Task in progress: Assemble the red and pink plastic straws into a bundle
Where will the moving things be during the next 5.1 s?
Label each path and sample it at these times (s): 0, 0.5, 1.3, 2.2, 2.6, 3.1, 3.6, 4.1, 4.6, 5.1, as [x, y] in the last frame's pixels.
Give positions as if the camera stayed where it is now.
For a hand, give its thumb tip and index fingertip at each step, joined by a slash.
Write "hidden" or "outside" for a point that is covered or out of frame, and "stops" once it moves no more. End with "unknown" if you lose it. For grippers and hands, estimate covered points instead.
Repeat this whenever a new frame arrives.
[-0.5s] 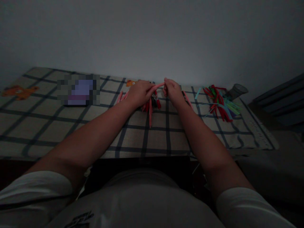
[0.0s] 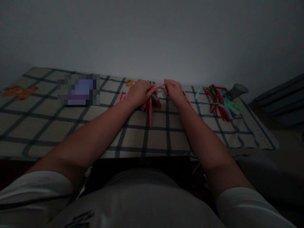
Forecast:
pink pen: [158, 85] [157, 83] [173, 86] [177, 101] [180, 103] [179, 104] hidden hidden hidden hidden
red pen: [158, 102] [158, 102] [158, 102] [158, 102] [158, 102] [158, 102] [158, 102] [158, 102] [158, 95] [162, 96]
right hand: [159, 72]/[165, 88] [155, 74]/[158, 86] [171, 72]/[173, 82] [174, 90]/[176, 93] [175, 91]/[177, 93] [176, 92]/[177, 92] [168, 92]/[168, 92] [156, 96]/[160, 100] [161, 96]/[156, 94] [161, 96]/[158, 90]

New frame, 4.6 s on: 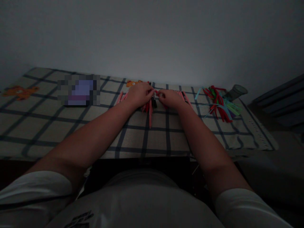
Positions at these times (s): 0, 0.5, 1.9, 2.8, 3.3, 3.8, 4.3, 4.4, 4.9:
red pen: [158, 96] [162, 97] [161, 82] [158, 87] [158, 87] [157, 88] [158, 88] stops
left hand: [153, 90]/[152, 93] [153, 90]/[152, 93] [154, 89]/[155, 87] [157, 90]/[155, 87] [157, 89]/[155, 88] [157, 90]/[155, 91] [158, 89]/[155, 94] [158, 89]/[155, 95] [156, 89]/[155, 88]
right hand: [161, 97]/[156, 95] [161, 97]/[158, 91] [160, 70]/[160, 83] [159, 71]/[165, 87] [156, 72]/[165, 90] [157, 71]/[165, 88] [158, 71]/[165, 88] [158, 71]/[164, 88] [160, 70]/[168, 87]

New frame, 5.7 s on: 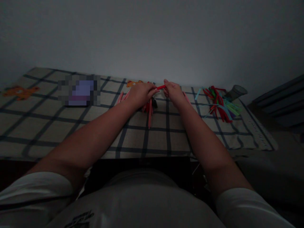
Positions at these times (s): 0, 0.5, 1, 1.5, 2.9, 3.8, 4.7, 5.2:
small metal pen tip: hidden hidden hidden hidden hidden [162, 85] [166, 81] [170, 95]
right hand: [160, 72]/[165, 89] [159, 77]/[164, 90] [160, 78]/[165, 89] [157, 79]/[163, 89] [155, 83]/[159, 85] [157, 82]/[161, 88] [163, 82]/[163, 82] [172, 96]/[168, 96]

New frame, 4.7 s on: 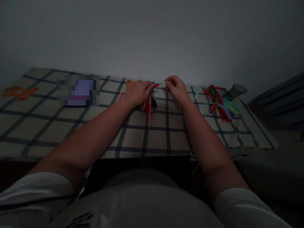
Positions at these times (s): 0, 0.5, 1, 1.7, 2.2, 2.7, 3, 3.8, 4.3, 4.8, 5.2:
small metal pen tip: [165, 80] [170, 94] stops
thin red ink refill: [160, 84] [160, 84] [160, 84] [162, 86] [164, 87] [169, 85] [172, 89] hidden hidden [174, 95] [165, 86]
right hand: [163, 81]/[162, 82] [172, 95]/[168, 96] [171, 95]/[167, 96] [160, 86]/[159, 86] [158, 88]/[159, 90] [166, 87]/[167, 89] [171, 92]/[169, 92] [175, 99]/[172, 100] [174, 98]/[172, 99] [174, 95]/[172, 96] [161, 85]/[161, 88]

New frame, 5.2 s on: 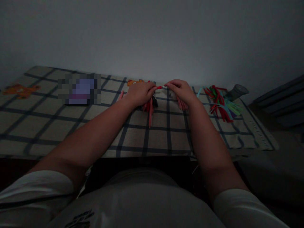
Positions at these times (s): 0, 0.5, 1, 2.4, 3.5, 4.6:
thin red ink refill: [167, 85] [166, 87] [166, 84] [163, 81] [160, 87] [160, 87]
left hand: [156, 88]/[154, 89] [156, 88]/[155, 90] [155, 87]/[159, 86] [156, 85]/[156, 83] [157, 89]/[157, 87] [157, 89]/[157, 88]
right hand: [163, 85]/[162, 88] [160, 89]/[162, 89] [166, 84]/[166, 85] [163, 74]/[165, 79] [158, 88]/[160, 87] [158, 88]/[162, 88]

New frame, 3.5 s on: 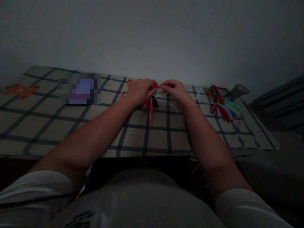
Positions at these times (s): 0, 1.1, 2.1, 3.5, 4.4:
small metal pen tip: hidden hidden hidden [170, 94] [164, 88]
right hand: [158, 88]/[160, 87] [158, 88]/[162, 88] [158, 89]/[161, 90] [173, 96]/[171, 96] [161, 92]/[162, 91]

